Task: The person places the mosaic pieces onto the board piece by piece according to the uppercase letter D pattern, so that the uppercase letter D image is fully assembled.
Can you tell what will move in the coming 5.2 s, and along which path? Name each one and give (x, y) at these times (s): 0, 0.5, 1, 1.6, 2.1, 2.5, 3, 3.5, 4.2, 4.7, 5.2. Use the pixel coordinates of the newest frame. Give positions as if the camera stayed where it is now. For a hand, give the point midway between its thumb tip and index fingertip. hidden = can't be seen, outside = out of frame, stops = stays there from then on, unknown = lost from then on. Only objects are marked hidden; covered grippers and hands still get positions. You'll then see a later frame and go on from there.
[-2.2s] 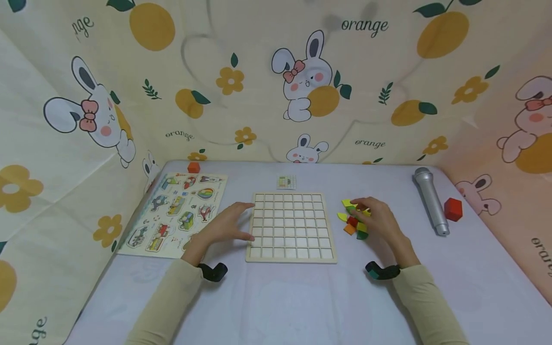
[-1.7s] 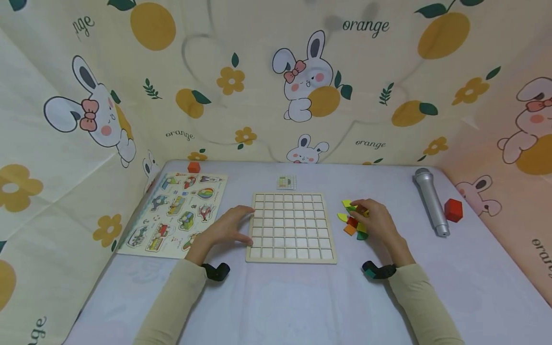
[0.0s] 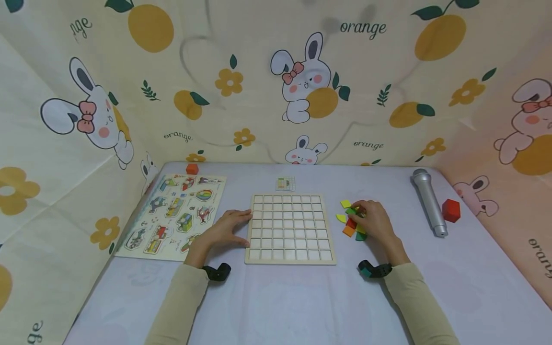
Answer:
light green square tile: (350, 211) (338, 208) (306, 207) (279, 206) (269, 206) stops
right hand: (355, 212) (342, 209) (310, 207) (284, 206) (274, 206) (274, 207) (273, 207) (287, 203) (354, 207) (360, 217) (361, 214)

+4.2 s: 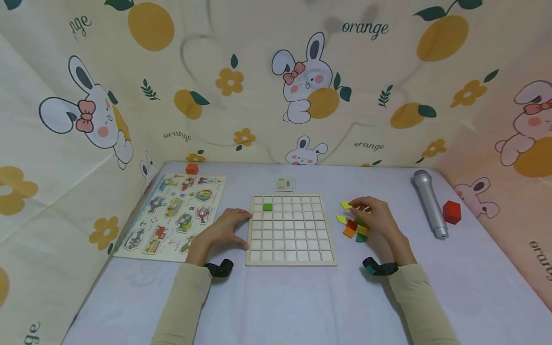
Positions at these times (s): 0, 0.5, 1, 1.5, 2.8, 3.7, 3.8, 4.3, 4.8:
light green square tile: (359, 219) (360, 218) (360, 216) (323, 208) (277, 206) stops
yellow square tile: (346, 204) (346, 204) (346, 204) (346, 204) (346, 204) (346, 204) (346, 204) (345, 204) (327, 201)
right hand: (354, 208) (361, 218) (361, 215) (325, 208) (281, 207) (340, 198) (346, 200) (350, 204) (332, 201)

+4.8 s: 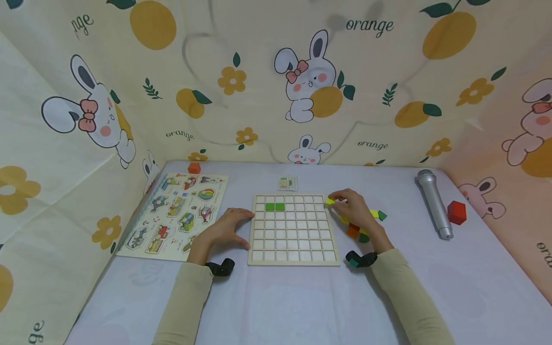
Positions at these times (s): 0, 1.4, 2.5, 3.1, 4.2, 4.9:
yellow square tile: (330, 201) (289, 207) stops
dark green quarter-circle tile: (382, 216) (382, 216) (382, 216) (382, 216) (375, 203) (314, 206)
right hand: (335, 201) (295, 207) (335, 201) (385, 207) (379, 204) (319, 203)

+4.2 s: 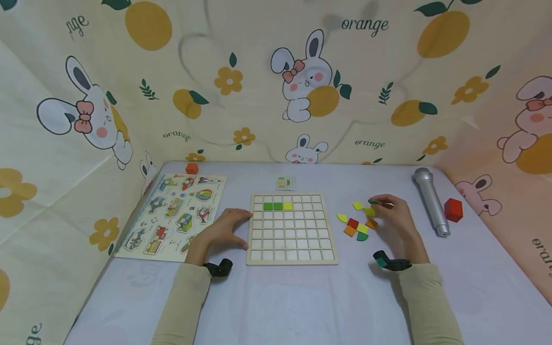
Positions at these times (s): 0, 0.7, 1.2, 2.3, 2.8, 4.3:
dark green quarter-circle tile: (373, 201) (312, 205) (301, 213) stops
red square tile: (353, 223) (353, 223) (353, 223) (353, 223) (353, 223) (312, 213)
right hand: (376, 202) (316, 202) (306, 210) (321, 207) (353, 215) (317, 214)

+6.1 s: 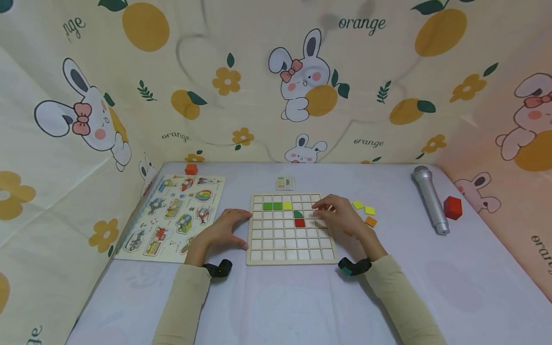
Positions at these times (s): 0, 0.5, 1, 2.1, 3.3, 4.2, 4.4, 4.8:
yellow quarter-circle tile: (342, 217) (342, 217) (342, 216) (309, 226) (301, 232) (301, 216) (304, 215) (337, 206)
right hand: (319, 211) (354, 211) (349, 218) (315, 222) (305, 230) (308, 214) (312, 211) (344, 202)

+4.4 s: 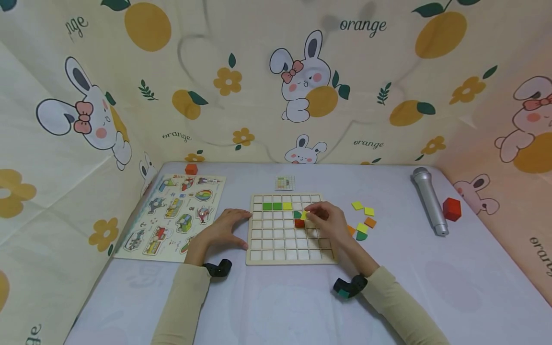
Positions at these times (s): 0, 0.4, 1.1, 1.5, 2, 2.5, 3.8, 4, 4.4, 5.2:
yellow quarter-circle tile: (304, 216) (337, 206) (344, 211) (345, 211) (345, 211) (345, 211) (345, 211) (345, 211) (344, 210) (319, 217)
dark green quarter-circle tile: (361, 236) (361, 236) (361, 236) (362, 235) (362, 233) (319, 223) (299, 232) stops
right hand: (312, 211) (344, 202) (352, 212) (365, 235) (365, 237) (325, 220) (305, 232) (314, 222) (340, 209) (321, 219)

